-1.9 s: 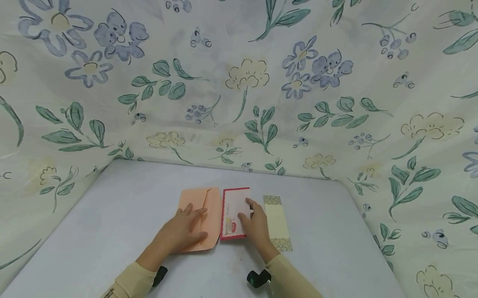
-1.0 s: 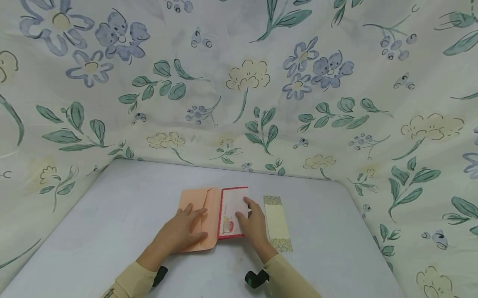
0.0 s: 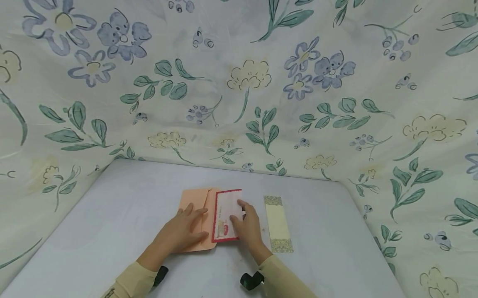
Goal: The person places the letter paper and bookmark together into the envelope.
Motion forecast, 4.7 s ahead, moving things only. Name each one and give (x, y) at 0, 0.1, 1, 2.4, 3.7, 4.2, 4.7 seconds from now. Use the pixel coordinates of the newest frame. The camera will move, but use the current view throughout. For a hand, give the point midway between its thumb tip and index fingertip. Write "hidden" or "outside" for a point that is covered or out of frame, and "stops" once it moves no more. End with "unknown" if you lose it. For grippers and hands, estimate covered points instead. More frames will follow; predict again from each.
red-bordered letter paper: (228, 215) (227, 215) (220, 219) (215, 219) (210, 220) stops
right hand: (223, 207) (222, 207) (213, 212) (212, 213) (204, 213) (202, 213) (200, 212)

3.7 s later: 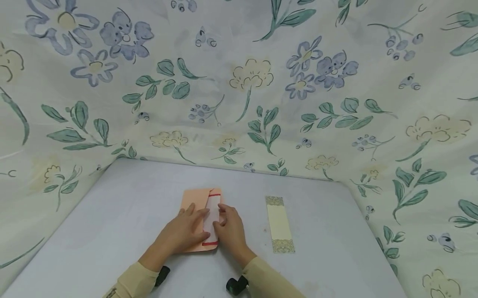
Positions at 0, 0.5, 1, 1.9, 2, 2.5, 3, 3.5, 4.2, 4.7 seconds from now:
right hand: (206, 212) (204, 212) (201, 211) (200, 211) (200, 211) (198, 212) (207, 211) (213, 210) (220, 209) (224, 209)

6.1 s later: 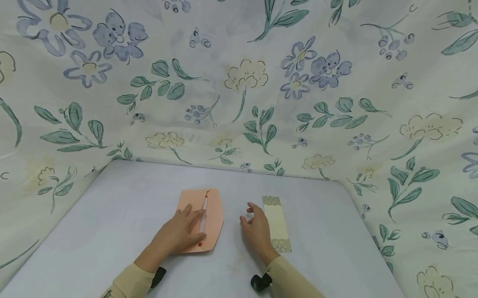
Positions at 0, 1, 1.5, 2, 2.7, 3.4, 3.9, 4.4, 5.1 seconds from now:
right hand: (233, 209) (244, 209) (248, 209) (252, 209) (258, 211) (264, 213) stops

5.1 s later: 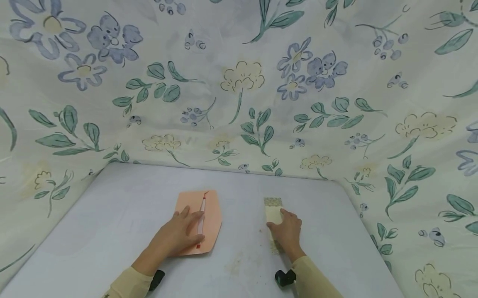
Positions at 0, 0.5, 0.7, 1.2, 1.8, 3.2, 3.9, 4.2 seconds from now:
cream bookmark with patterned ends: (276, 223) (276, 225) (276, 225) (275, 225) (274, 224) (270, 223) (266, 222) (264, 222)

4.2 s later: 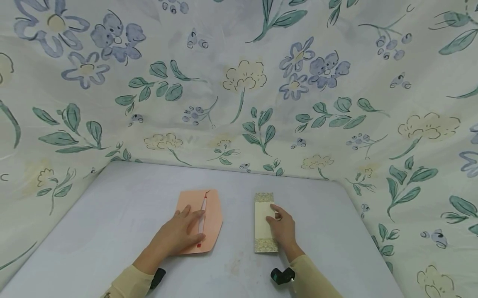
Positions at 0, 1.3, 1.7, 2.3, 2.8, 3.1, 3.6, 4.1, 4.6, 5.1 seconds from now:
peach envelope: (199, 220) (199, 222) (201, 221) (204, 222) (205, 222) (206, 223) (206, 223) stops
red-bordered letter paper: (202, 221) (203, 222) (205, 222) (207, 222) (209, 222) (209, 223) (210, 223) (212, 224) stops
cream bookmark with patterned ends: (265, 222) (254, 221) (252, 221) (250, 221) (248, 221) (246, 221) (244, 221) (241, 221) stops
right hand: (257, 210) (245, 209) (243, 209) (241, 209) (240, 208) (238, 208) (236, 208) (233, 208) (230, 208) (229, 209)

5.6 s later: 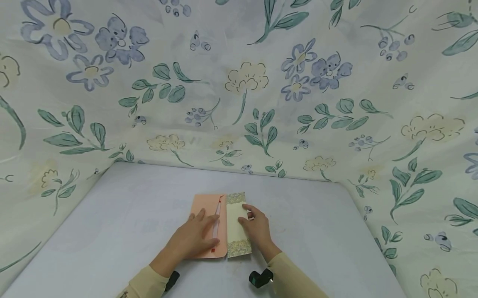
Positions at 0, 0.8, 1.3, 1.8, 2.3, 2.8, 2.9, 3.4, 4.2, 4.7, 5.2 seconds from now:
cream bookmark with patterned ends: (238, 223) (236, 223) (235, 224) (233, 223) (230, 223) (227, 224) (226, 224) (224, 225) (221, 225) (219, 225) (216, 226)
right hand: (229, 210) (227, 211) (227, 212) (225, 211) (222, 212) (218, 213) (217, 213) (220, 214) (216, 213) (213, 212) (209, 214)

